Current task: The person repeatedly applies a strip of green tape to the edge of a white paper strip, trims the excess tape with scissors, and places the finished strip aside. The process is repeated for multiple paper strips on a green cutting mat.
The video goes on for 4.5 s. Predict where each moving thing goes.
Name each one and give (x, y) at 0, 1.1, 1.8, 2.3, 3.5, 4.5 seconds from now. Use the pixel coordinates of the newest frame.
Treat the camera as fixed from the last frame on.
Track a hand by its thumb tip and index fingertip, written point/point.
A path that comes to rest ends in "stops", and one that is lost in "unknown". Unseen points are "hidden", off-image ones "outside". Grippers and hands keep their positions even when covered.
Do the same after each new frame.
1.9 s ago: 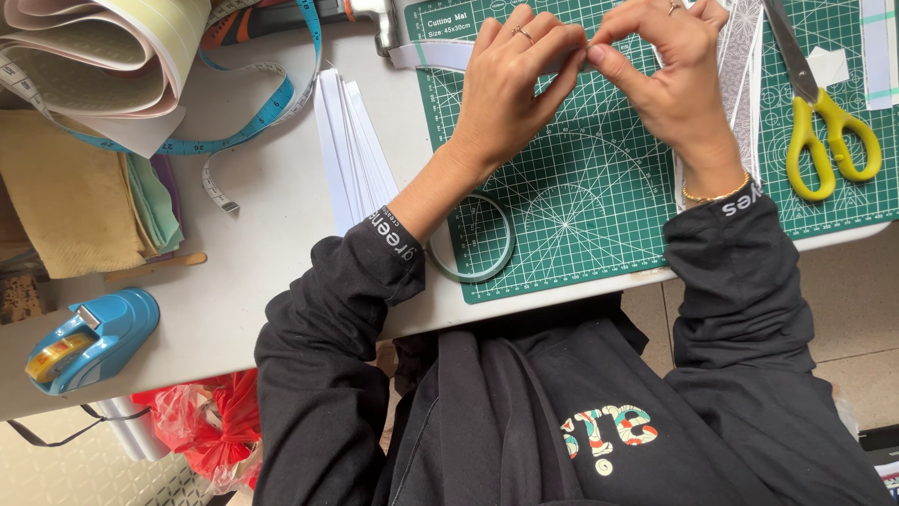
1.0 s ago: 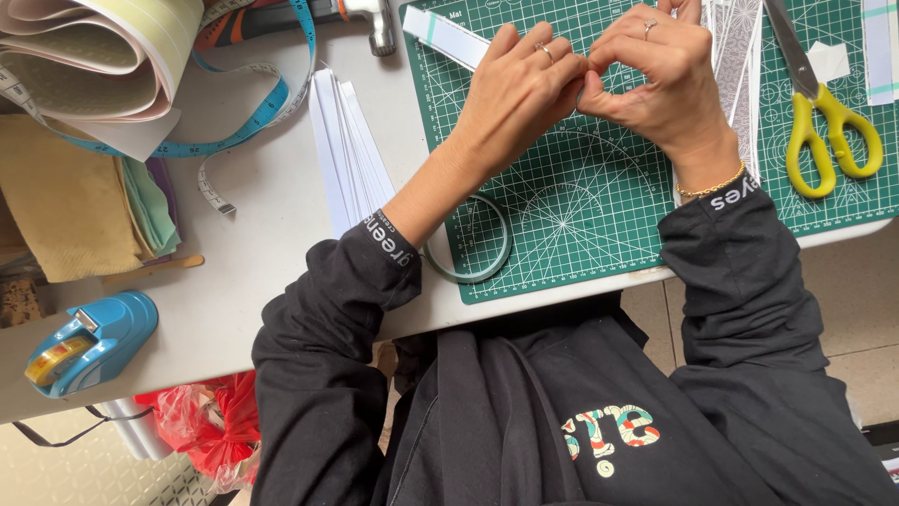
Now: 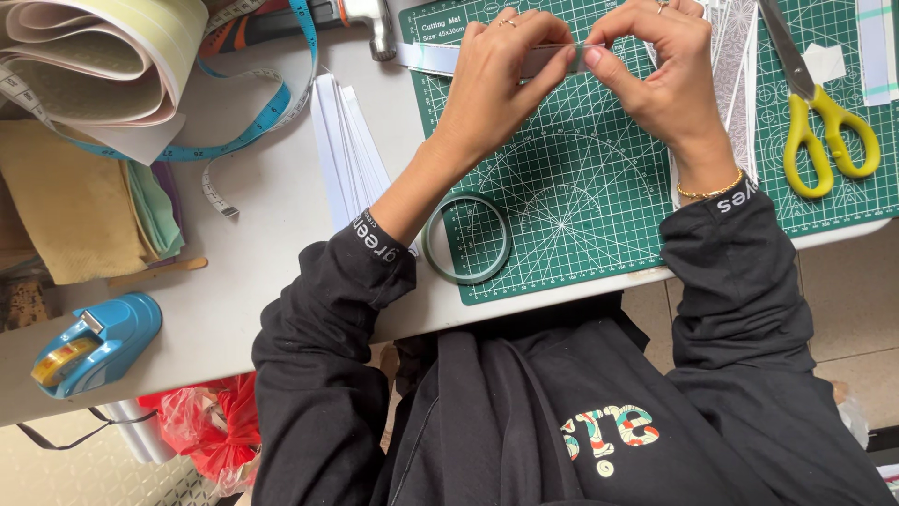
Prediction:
white paper strip with green tape bands: (506, 60) (507, 60) (512, 56) (521, 75) (519, 70) (508, 87)
left hand: (571, 57)/(562, 47) (585, 60)/(577, 34) (568, 34)/(561, 21) (586, 44)/(576, 36) (575, 31)/(579, 21) (482, 120)/(484, 69)
right hand: (595, 58)/(599, 56) (608, 46)/(610, 38) (578, 61)/(589, 51) (586, 64)/(598, 59) (590, 56)/(598, 43) (630, 41)/(627, 31)

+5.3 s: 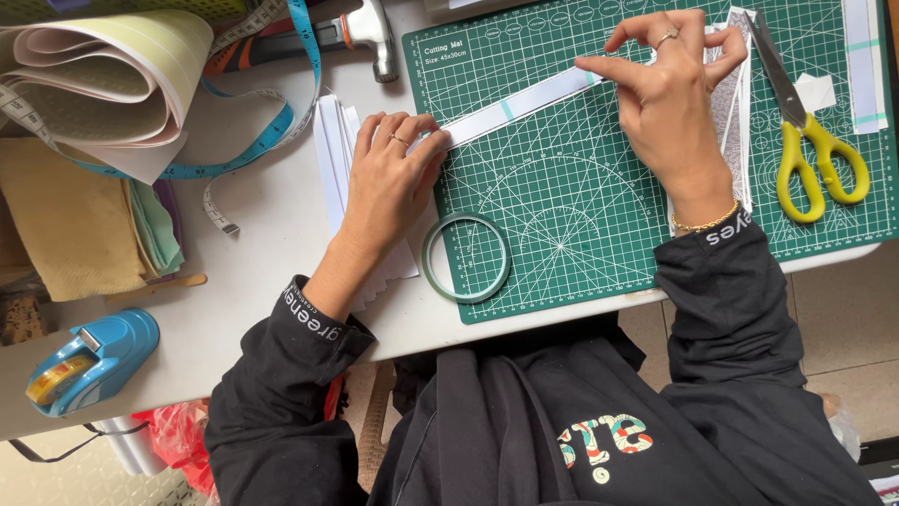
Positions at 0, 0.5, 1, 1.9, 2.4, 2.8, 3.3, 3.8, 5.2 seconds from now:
white paper strip with green tape bands: (508, 108) (510, 106) (520, 41) (521, 34) stops
white paper strip with green tape bands: (864, 45) (864, 45) (864, 45) (853, 39) (844, 34) (721, 57) (526, 93) (530, 50) (526, 44)
left hand: (438, 155)/(444, 136) (433, 159)/(447, 135) (461, 117)/(448, 60) (448, 121)/(457, 87) (449, 118)/(463, 87) (449, 112)/(456, 63) (458, 119)/(461, 81) (442, 77)/(440, 44) (431, 69)/(423, 27)
right hand: (632, 73)/(583, 78) (643, 78)/(603, 88) (638, 66)/(612, 42) (826, 30)/(886, 16) (829, 30)/(881, 13) unknown

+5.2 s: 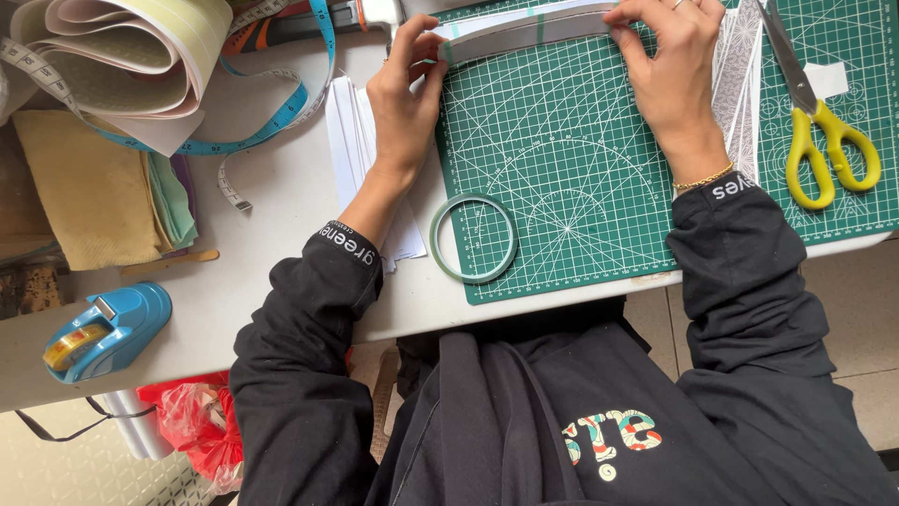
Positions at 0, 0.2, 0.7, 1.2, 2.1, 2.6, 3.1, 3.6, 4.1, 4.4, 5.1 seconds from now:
gray patterned paper strip: (735, 74) (735, 74) (735, 74) (735, 74) (735, 74) (735, 74) (735, 74) (735, 74) (745, 99) (807, 101) (564, 162)
left hand: (443, 60)/(435, 18) (440, 59)/(428, 19) (440, 66)/(417, 28) (438, 58)/(415, 9) (442, 59)/(447, 24) (461, 88)/(440, 37) (451, 78)/(440, 18) (445, 76)/(460, 31) (299, 70)/(301, 40) (348, 88)/(355, 64) (441, 168)/(435, 154)
right hand: (621, 29)/(611, 28) (630, 23)/(617, 28) (642, 19)/(624, 34) (627, 26)/(616, 29) (621, 31)/(610, 28) (621, 34)/(614, 26) (630, 30)/(618, 16) outside (718, 151)/(759, 115) (818, 135)/(833, 116) (614, 151)/(632, 119)

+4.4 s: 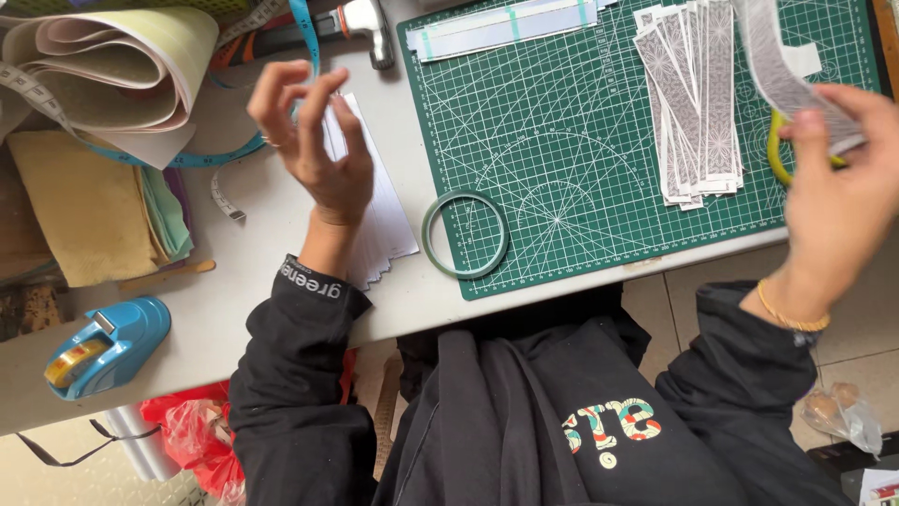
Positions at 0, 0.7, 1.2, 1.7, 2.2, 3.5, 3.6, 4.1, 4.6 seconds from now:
gray patterned paper strip: (777, 79) (550, 154) (540, 152) stops
plain white paper strip: hidden hidden (355, 183) (347, 184) (327, 104) (551, 132) (555, 132) (545, 146) (538, 144)
left hand: (336, 97)/(341, 73) (432, 170)/(425, 157) (362, 168)/(327, 181) (349, 184)/(327, 188) (319, 125)/(324, 125) (505, 163)/(512, 149) (496, 160)/(502, 146) (477, 166)/(489, 148) (475, 172)/(478, 149)
right hand: (798, 117)/(811, 97) (601, 145)/(616, 112) (621, 145)/(624, 140) (621, 146)/(620, 140) (579, 160)/(573, 156) (626, 115)/(631, 107) (633, 115)/(644, 100) (623, 139)/(637, 135) (626, 145)/(625, 129)

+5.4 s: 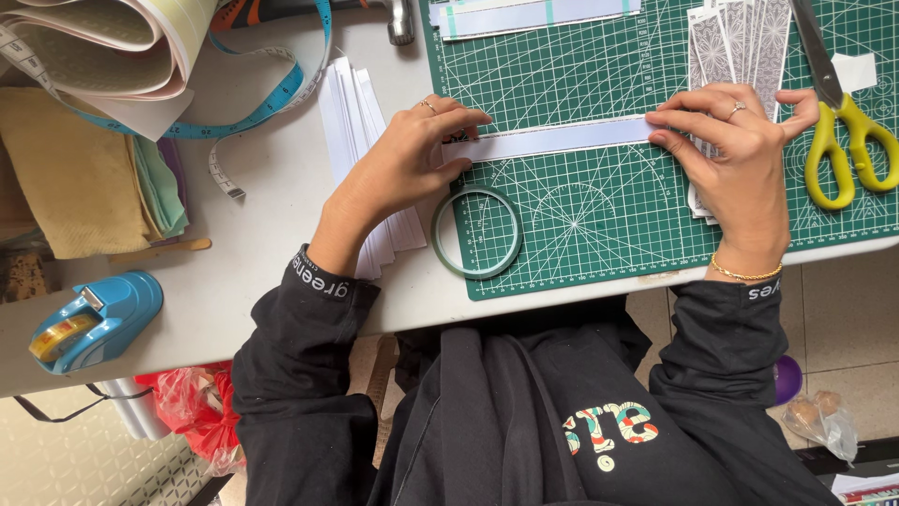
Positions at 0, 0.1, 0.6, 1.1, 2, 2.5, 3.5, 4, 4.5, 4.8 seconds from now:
left hand: (465, 165)/(488, 119) (466, 164)/(491, 122) (476, 152)/(491, 134) (479, 155)/(488, 141) (474, 157)/(490, 143) (472, 157)/(486, 142) (462, 202)/(443, 192) (479, 202)/(469, 189) (467, 211)/(450, 200) (462, 247)/(425, 218)
right hand: (659, 141)/(656, 132) (661, 140)/(656, 131) (667, 139)/(662, 133) (666, 140)/(663, 131) (669, 137)/(665, 132) (668, 134)/(664, 130) (540, 180)/(515, 170) (530, 205)/(510, 196) (545, 171)/(544, 171) (556, 123)/(557, 126)

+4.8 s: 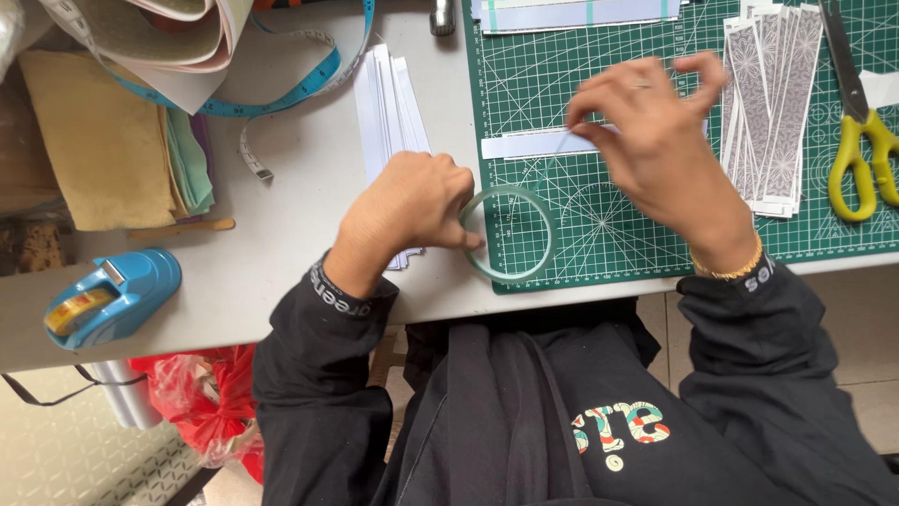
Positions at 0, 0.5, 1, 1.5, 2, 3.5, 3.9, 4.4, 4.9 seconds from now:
left hand: (475, 245)/(439, 214) (496, 209)/(480, 172) (481, 201)/(476, 187) (481, 199)/(470, 189) (484, 234)/(466, 216) (507, 150)/(499, 132) (504, 151)/(498, 136) stops
right hand: (579, 125)/(579, 128) (529, 124)/(528, 114) (528, 122)/(527, 112) (517, 120)/(529, 107) (515, 121)/(531, 106) (536, 152)/(536, 135) (532, 154)/(534, 137) (532, 151)/(535, 141) (546, 154)/(523, 145)

